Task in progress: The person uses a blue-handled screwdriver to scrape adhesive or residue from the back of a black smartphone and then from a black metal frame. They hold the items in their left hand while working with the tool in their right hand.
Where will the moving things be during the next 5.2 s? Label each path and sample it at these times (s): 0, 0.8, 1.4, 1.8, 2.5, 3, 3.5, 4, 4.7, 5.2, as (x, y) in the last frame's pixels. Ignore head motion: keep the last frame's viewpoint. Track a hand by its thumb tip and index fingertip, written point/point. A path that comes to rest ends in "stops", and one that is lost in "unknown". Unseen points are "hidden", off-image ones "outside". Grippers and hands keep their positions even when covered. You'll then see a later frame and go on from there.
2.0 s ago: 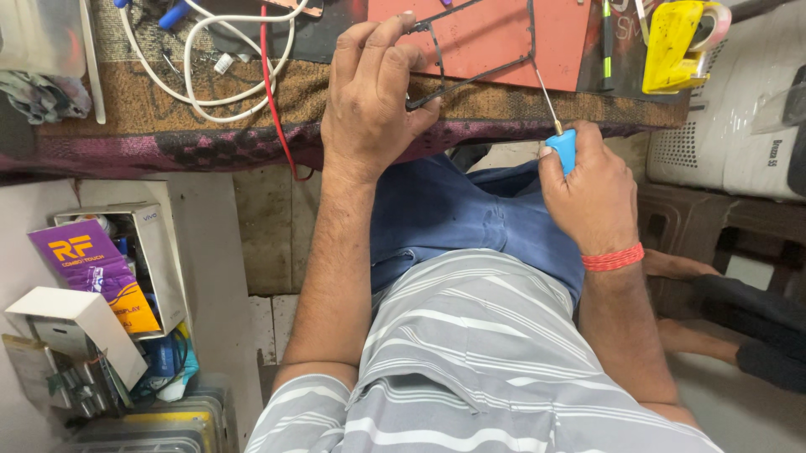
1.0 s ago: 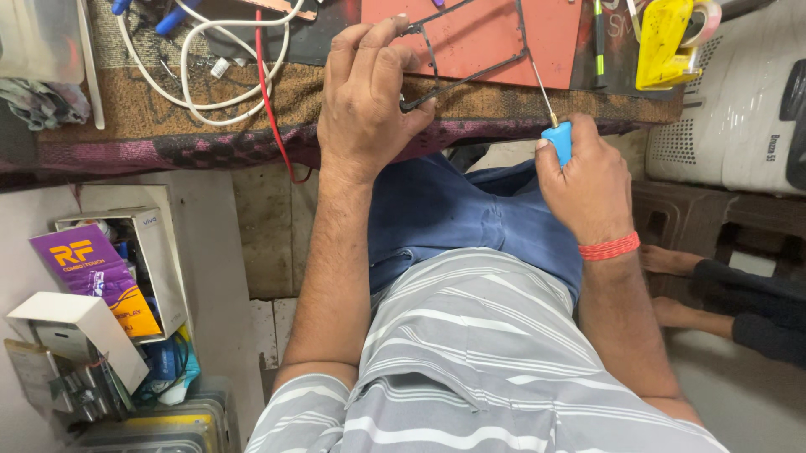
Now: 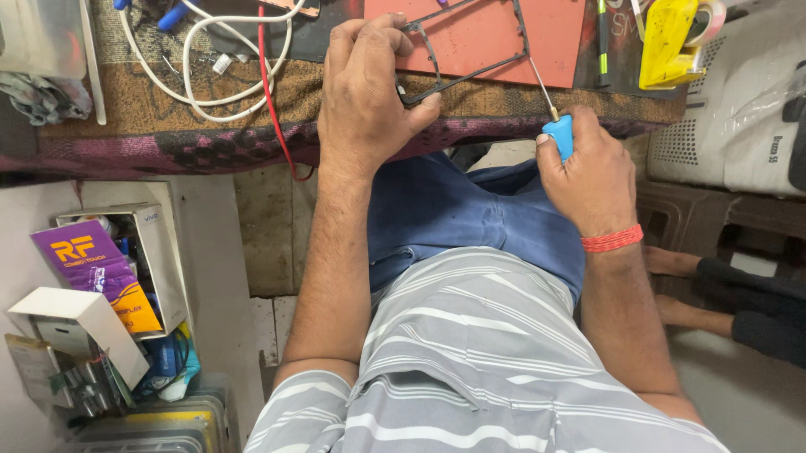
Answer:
blue-handled screwdriver: (560, 132) (566, 139) (567, 138) (567, 136) (561, 132) (523, 160) (533, 158) (524, 155) (534, 141) (524, 143)
black phone frame: (461, 42) (459, 41) (459, 42) (459, 43) (462, 47) (468, 49) (472, 47) (470, 47) (478, 45) (480, 43)
left hand: (431, 97)/(401, 51) (427, 96)/(402, 50) (426, 100)/(400, 53) (426, 99)/(402, 53) (429, 100)/(403, 53) (433, 106)/(407, 60) (445, 104)/(415, 48) (425, 110)/(401, 23) (440, 98)/(412, 41) (444, 100)/(411, 44)
right hand: (546, 136)/(567, 116) (553, 144)/(573, 122) (553, 144)/(571, 124) (552, 142)/(573, 123) (545, 139)/(564, 116) (517, 161)/(534, 140) (515, 165)/(532, 144) (512, 163)/(528, 137) (515, 149)/(536, 134) (518, 150)/(542, 136)

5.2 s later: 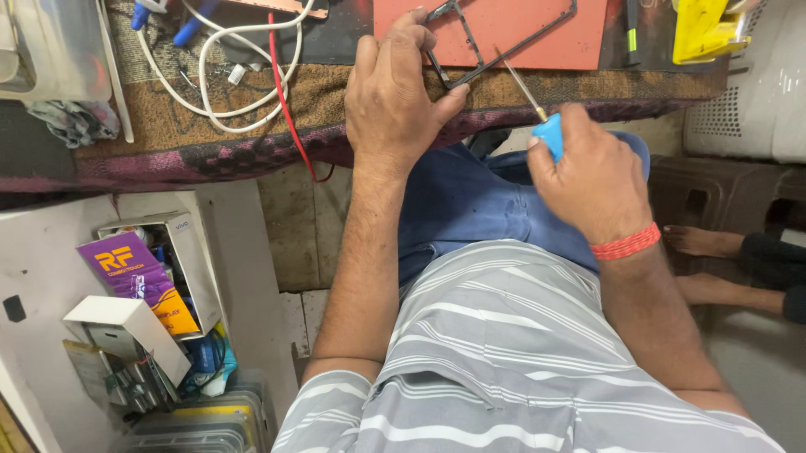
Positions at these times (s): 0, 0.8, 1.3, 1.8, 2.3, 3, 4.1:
blue-handled screwdriver: (549, 131) (543, 142) (528, 140) (539, 134) (566, 125) (598, 111) (540, 137)
left hand: (462, 91)/(426, 37) (462, 92)/(426, 23) (462, 87)/(425, 19) (462, 87)/(427, 33) (458, 90)/(429, 49) (458, 88)/(429, 48) (469, 91)/(428, 22)
right hand: (542, 139)/(568, 122) (526, 153)/(548, 138) (514, 149)/(535, 130) (522, 146)/(543, 123) (556, 130)/(580, 113) (577, 116)/(607, 109) (524, 150)/(539, 129)

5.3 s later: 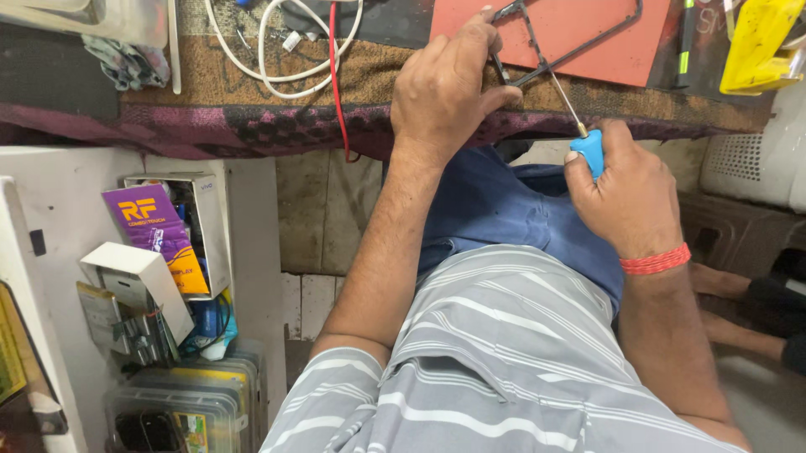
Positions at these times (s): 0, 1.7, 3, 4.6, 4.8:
blue-handled screwdriver: (589, 147) (584, 224) (539, 178) (513, 208) (516, 206)
black phone frame: (563, 28) hidden (470, 74) hidden (432, 97)
right hand: (570, 156)/(591, 138) (573, 235)/(581, 208) (525, 186)/(525, 155) (505, 217)/(518, 181) (506, 215)/(521, 181)

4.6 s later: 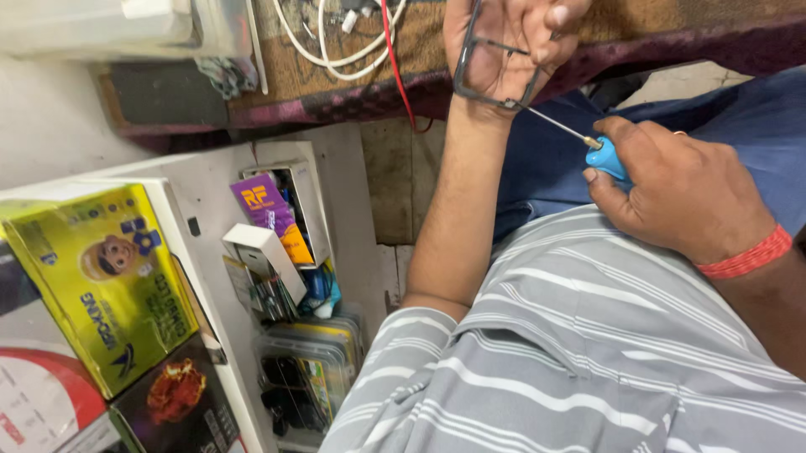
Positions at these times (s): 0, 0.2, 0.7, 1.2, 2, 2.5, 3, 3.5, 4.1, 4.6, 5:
blue-handled screwdriver: (604, 155) (609, 153) (598, 159) (594, 159) (594, 162) (599, 163) (600, 160) (588, 148) (585, 145) (622, 140) (626, 123)
black phone frame: hidden (495, 43) (479, 27) (480, 29) (480, 31) (481, 31) (487, 38) (505, 24) (506, 35) (508, 22) (507, 14)
right hand: (594, 166)/(609, 122) (595, 164)/(614, 121) (584, 177)/(594, 136) (581, 177)/(591, 137) (586, 181)/(590, 142) (590, 182)/(596, 141) (589, 179)/(593, 137) (580, 167)/(590, 120) (572, 165)/(584, 120) (607, 159)/(612, 111) (611, 141)/(622, 94)

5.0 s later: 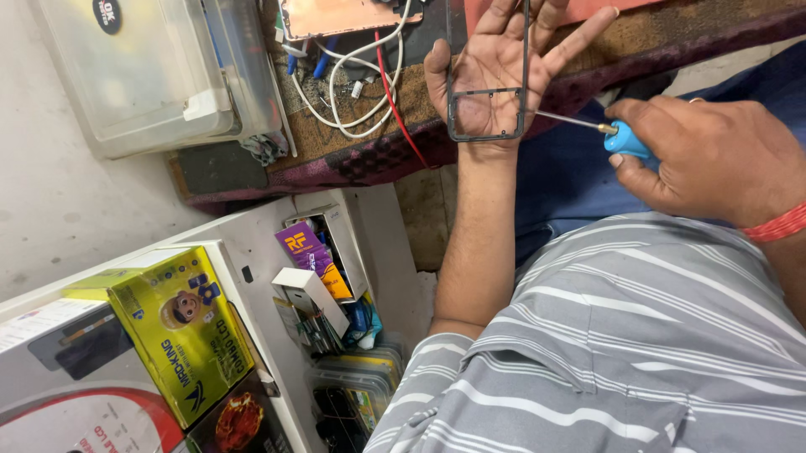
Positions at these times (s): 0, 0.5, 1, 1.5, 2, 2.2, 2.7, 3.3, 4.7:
blue-handled screwdriver: (622, 138) (630, 146) (619, 122) (622, 126) (626, 107) (618, 116) (631, 113) (646, 109) (621, 130)
black phone frame: (486, 65) (485, 63) (507, 46) (488, 21) (468, 24) (468, 28) (473, 30) (494, 44) hidden
left hand: (441, 60)/outside (435, 65)/outside (462, 33)/outside (421, 53)/outside (410, 60)/outside (412, 59)/outside (419, 50)/(513, 3) (418, 47)/(533, 1) unknown
right hand: (611, 157)/(613, 113) (618, 164)/(618, 123) (606, 145)/(618, 93) (608, 144)/(620, 92) (605, 132)/(620, 87) (605, 135)/(621, 90) (625, 128)/(640, 83) (631, 128)/(645, 84) (606, 148)/(614, 108)

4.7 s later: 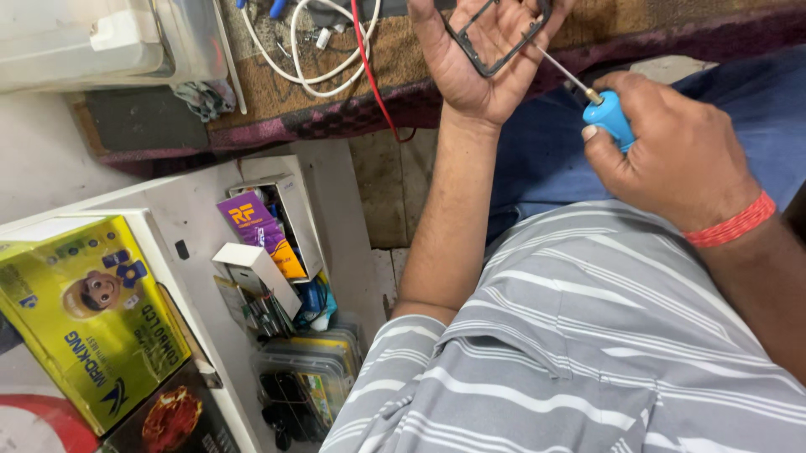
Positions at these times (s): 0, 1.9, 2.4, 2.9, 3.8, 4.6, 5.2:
blue-handled screwdriver: (606, 112) (576, 131) (572, 130) (575, 129) (566, 138) (549, 122) (546, 120)
black phone frame: hidden hidden (470, 7) (472, 16) (477, 31) (447, 3) (444, 1)
right hand: (589, 130)/(601, 88) (564, 148)/(572, 105) (564, 146)/(570, 103) (561, 146)/(567, 110) (555, 150)/(562, 111) (540, 140)/(549, 95) (538, 137)/(545, 93)

